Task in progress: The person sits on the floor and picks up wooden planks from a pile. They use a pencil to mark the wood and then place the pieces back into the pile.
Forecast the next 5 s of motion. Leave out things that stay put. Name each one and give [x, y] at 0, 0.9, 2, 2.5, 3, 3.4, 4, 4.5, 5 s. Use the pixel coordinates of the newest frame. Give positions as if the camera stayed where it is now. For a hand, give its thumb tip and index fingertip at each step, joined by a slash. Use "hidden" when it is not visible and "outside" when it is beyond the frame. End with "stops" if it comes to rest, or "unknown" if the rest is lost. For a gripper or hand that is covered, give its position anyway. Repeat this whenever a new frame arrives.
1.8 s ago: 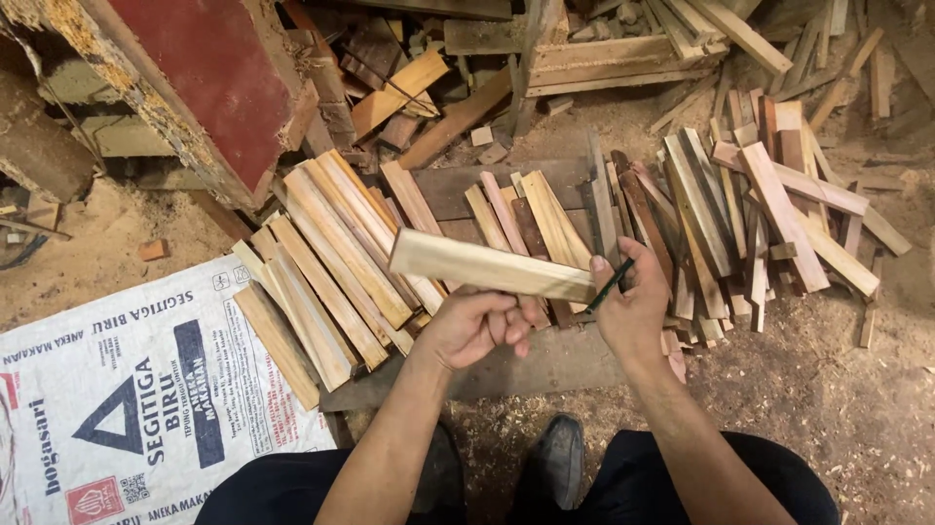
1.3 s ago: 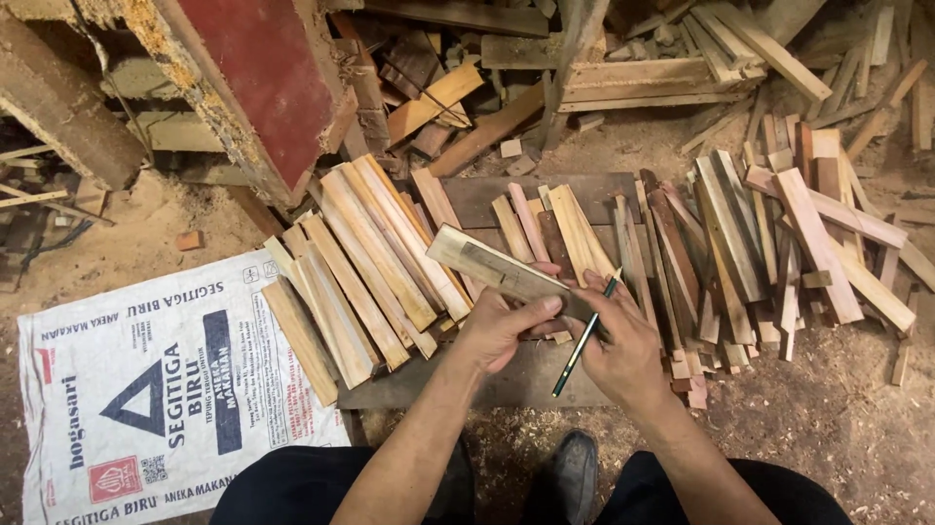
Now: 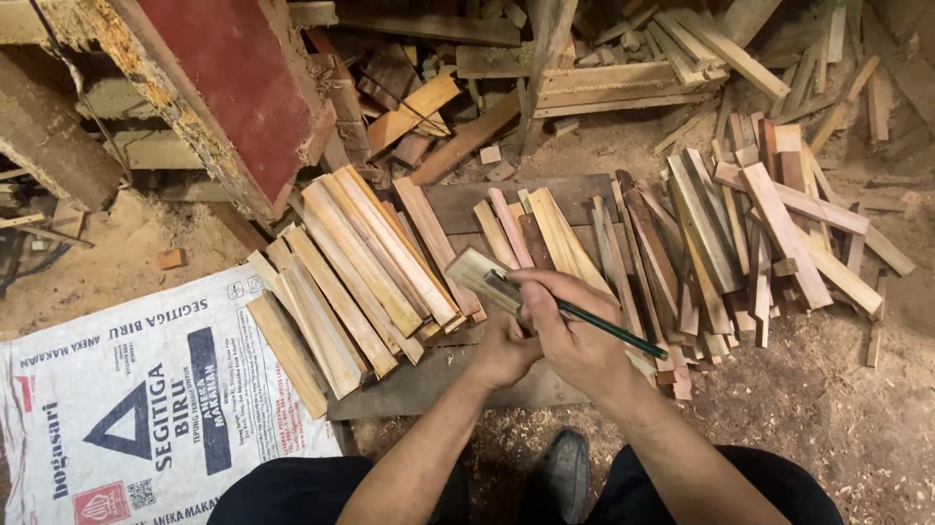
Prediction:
green pencil: [584, 316] [644, 325] [653, 324] [682, 319] [636, 282] [584, 351] [444, 316] [349, 339] [452, 345]
flat grey metal template: [504, 287] [471, 277] [462, 277] [524, 305] [531, 308] [508, 338] [353, 306] [331, 321] [414, 282]
pale cream wooden plank: [489, 280] [462, 265] [460, 265] [514, 292] [528, 300] [505, 286] [409, 291] [330, 283] [338, 302]
left hand: [549, 350]/[545, 335] [496, 292]/[491, 258] [477, 286]/[477, 251] [544, 330]/[543, 302] [545, 344]/[542, 326] [529, 296]/[501, 274] [342, 270]/[338, 271] [324, 294]/[318, 291] [397, 257]/[399, 244]
right hand: [528, 283]/[510, 278] [565, 295]/[557, 294] [583, 302]/[568, 298] [594, 277]/[578, 285] [577, 244]/[567, 249] [531, 318]/[536, 311] [418, 314]/[415, 302] [336, 327]/[337, 304] [420, 330]/[430, 297]

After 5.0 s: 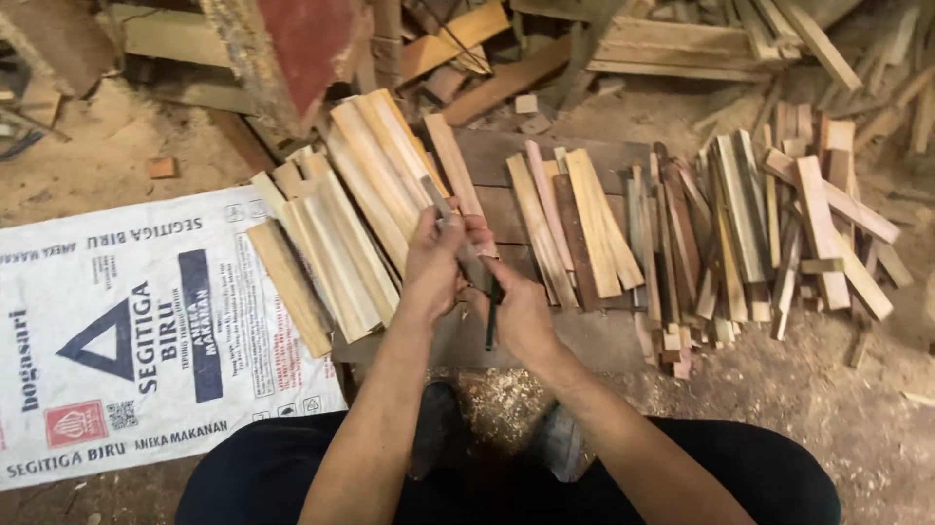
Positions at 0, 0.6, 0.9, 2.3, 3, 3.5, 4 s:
green pencil: [491, 318] [569, 311] [560, 306] [691, 286] [681, 313] [652, 288] [636, 274]
flat grey metal template: [462, 245] [567, 260] [559, 263] [692, 200] [669, 229] [611, 268] [559, 302]
tan wooden plank with a brown side: [539, 230] [539, 230] [539, 230] [522, 213] [554, 245] [496, 231] [530, 272]
left hand: [450, 216]/[451, 201] [530, 251]/[521, 239] [533, 265]/[527, 256] [542, 253]/[533, 209] [582, 268]/[561, 263] [513, 265]/[513, 244] [536, 251]/[563, 254]
right hand: [460, 297]/[473, 264] [568, 297]/[584, 284] [560, 300]/[573, 289] [662, 259]/[677, 249] [656, 285]/[671, 263] [545, 296]/[551, 290] [634, 262]/[647, 253]

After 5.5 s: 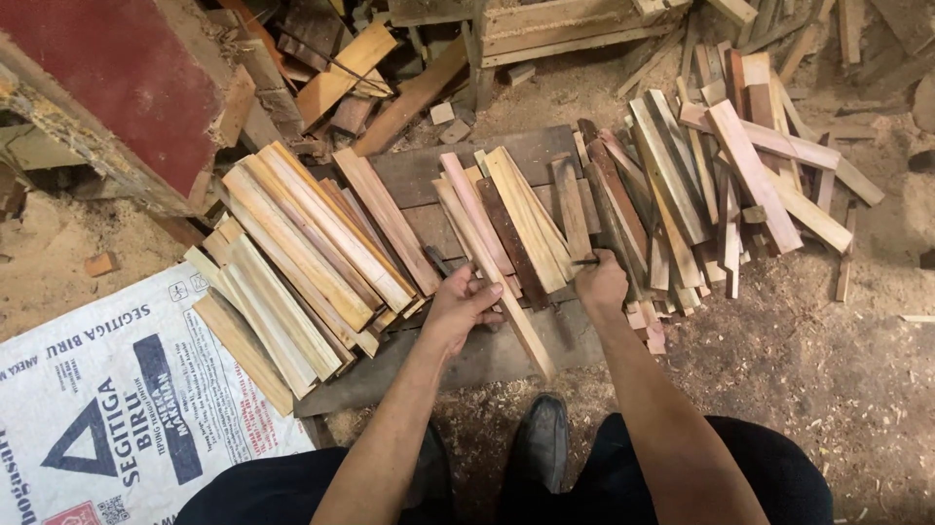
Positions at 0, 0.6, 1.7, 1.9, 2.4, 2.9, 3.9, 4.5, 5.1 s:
green pencil: [587, 261] [548, 288] [530, 331] [538, 322] [559, 320] [565, 318] [639, 312] [623, 381] [639, 360]
tan wooden plank with a brown side: [494, 277] [434, 260] [426, 267] [413, 258] [403, 259] [448, 268] [408, 267] stops
dark-stained wooden template with end stop: [571, 211] [367, 263] hidden [207, 383] [226, 405] [319, 392] [290, 382] [374, 337] [332, 363]
left hand: [496, 288]/[484, 264] [484, 291]/[498, 261] [475, 300]/[474, 250] [444, 288]/[436, 251] [408, 278]/[404, 231] [535, 351]/[532, 322] [449, 297]/[446, 240] [422, 280]/[415, 234] [432, 288]/[425, 235]
right hand: [589, 263]/[594, 260] [504, 279]/[519, 255] [507, 319]/[513, 292] [506, 318]/[521, 283] [521, 317]/[541, 288] [512, 264]/[468, 275] [580, 281]/[560, 303] [564, 312]/[563, 322] [570, 312]/[567, 312]

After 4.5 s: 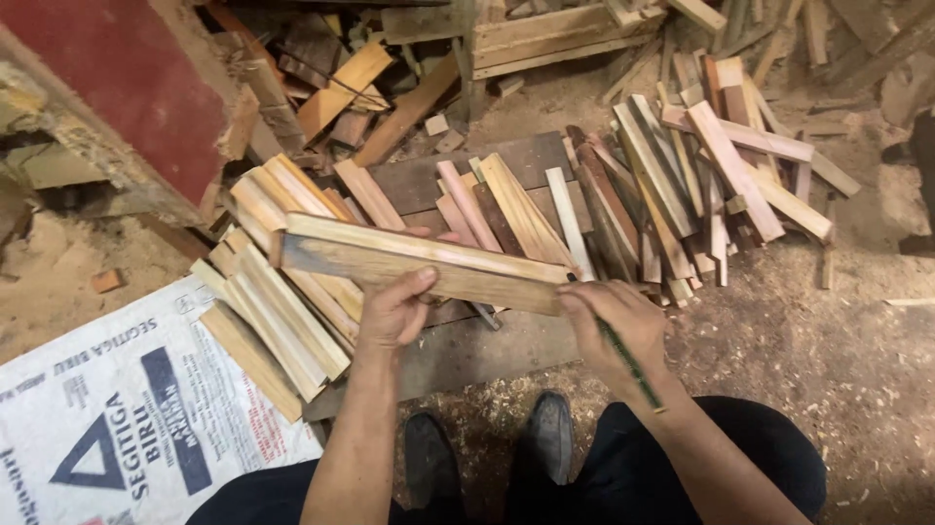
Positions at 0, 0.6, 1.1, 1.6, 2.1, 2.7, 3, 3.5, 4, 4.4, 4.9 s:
green pencil: [625, 357] [639, 339] [542, 321] [580, 310] [628, 333] [568, 304] [522, 302] [362, 333] [340, 332] [417, 330] [569, 284]
tan wooden plank with a brown side: [427, 249] [430, 247] [435, 247] [431, 250] [424, 240] [444, 260] [408, 261] [291, 285] [304, 275] stops
dark-stained wooden template with end stop: [419, 273] [421, 272] [430, 271] [426, 263] [417, 257] [436, 274] [412, 263] [279, 312] [285, 291] [342, 237] [452, 257]
left hand: [432, 269]/[424, 226] [442, 274]/[434, 226] [474, 273]/[464, 244] [441, 254]/[432, 231] [408, 250]/[405, 231] [457, 256]/[448, 236] [423, 264]/[404, 249] [265, 302]/[262, 305] [294, 289]/[294, 286] [356, 258]/[350, 255] [448, 261]/[444, 251]
right hand: [568, 294]/[567, 305] [573, 295]/[570, 297] [527, 302]/[532, 277] [546, 292]/[554, 257] [599, 274]/[569, 257] [509, 286]/[501, 285] [474, 293]/[474, 294] [343, 323]/[343, 316] [327, 311]/[326, 289] [377, 329]/[400, 282] [559, 267]/[558, 277]

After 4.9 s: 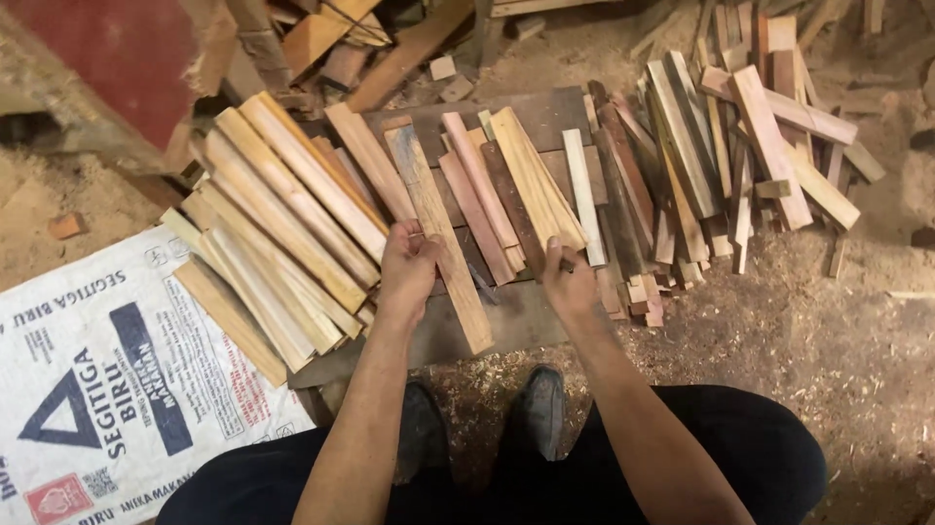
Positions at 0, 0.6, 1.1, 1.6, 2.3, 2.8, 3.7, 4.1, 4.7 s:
green pencil: [564, 264] [517, 284] [505, 292] [504, 305] [578, 243] [569, 257] [573, 284] [565, 316] [544, 327]
flat grey metal template: [479, 274] [479, 274] [479, 274] [462, 247] [563, 196] [559, 208] [497, 240] [469, 277] [447, 280]
dark-stained wooden template with end stop: [438, 238] [479, 245] [458, 223] [438, 244] [478, 430] stops
narrow whitish wooden plank: [583, 197] [583, 197] [583, 197] [583, 197] [583, 197] [559, 180] [458, 217] [428, 276] [428, 285]
left hand: [434, 241]/[428, 229] [459, 270]/[453, 257] [464, 267]/[468, 286] [462, 283]/[459, 286] [528, 263]/[521, 238] [514, 264]/[511, 245] [497, 244]/[481, 195] [495, 299]/[474, 240] [509, 310]/[492, 251]
right hand: [554, 247]/[552, 255] [502, 262]/[496, 275] [491, 279]/[497, 278] [491, 285]/[496, 281] [550, 233]/[570, 234] [556, 262]/[575, 242] [549, 285]/[561, 250] [542, 310]/[552, 280] [524, 315]/[531, 288]

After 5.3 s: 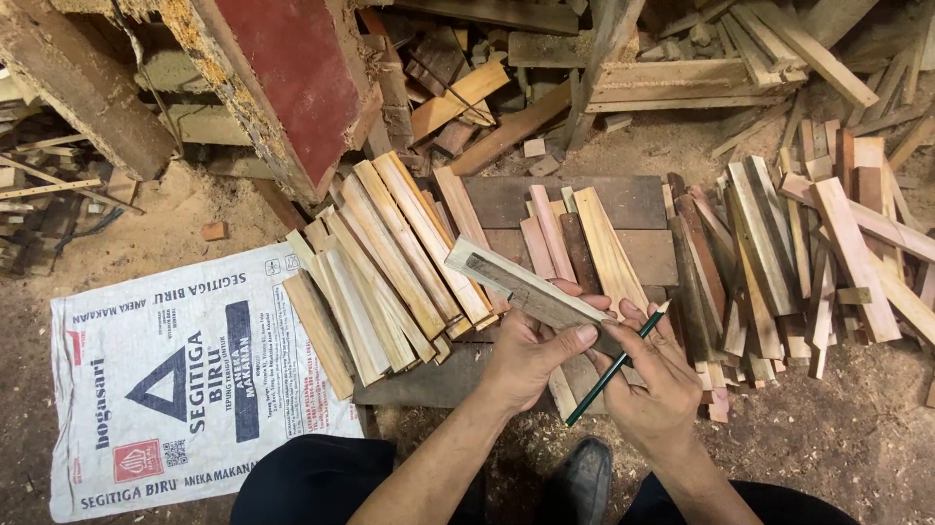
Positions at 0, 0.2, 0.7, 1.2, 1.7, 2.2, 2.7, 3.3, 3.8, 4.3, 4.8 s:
green pencil: [617, 365] [661, 385] [611, 321] [617, 329] [699, 376] [713, 327] [619, 345] [543, 287] [505, 286] [567, 304] [561, 299]
flat grey metal template: [538, 298] [538, 297] [518, 291] [523, 293] [497, 273] [566, 315] [524, 286] [425, 260] [435, 261] [452, 256] [461, 255]
narrow whitish wooden plank: [536, 287] [534, 286] [517, 284] [543, 293] [535, 284] [593, 323] [514, 283] [497, 243] [461, 231] hidden hidden
left hand: [588, 339]/[581, 290] [575, 328]/[571, 287] [580, 355]/[571, 344] [581, 357]/[569, 326] [523, 292]/[511, 257] [572, 352]/[572, 328] [554, 315]/[541, 282] [433, 248]/[433, 248] [428, 246]/[430, 249] [448, 250]/[451, 242] [456, 254]/[457, 241]
right hand: [598, 356]/[611, 328] [622, 346]/[635, 304] [554, 283]/[532, 279] [562, 290]/[542, 287] [637, 335]/[619, 340] [634, 282]/[601, 300] [586, 313]/[579, 295] [521, 276]/[519, 267] [492, 277]/[488, 268] [558, 293]/[572, 281] [554, 291]/[576, 287]

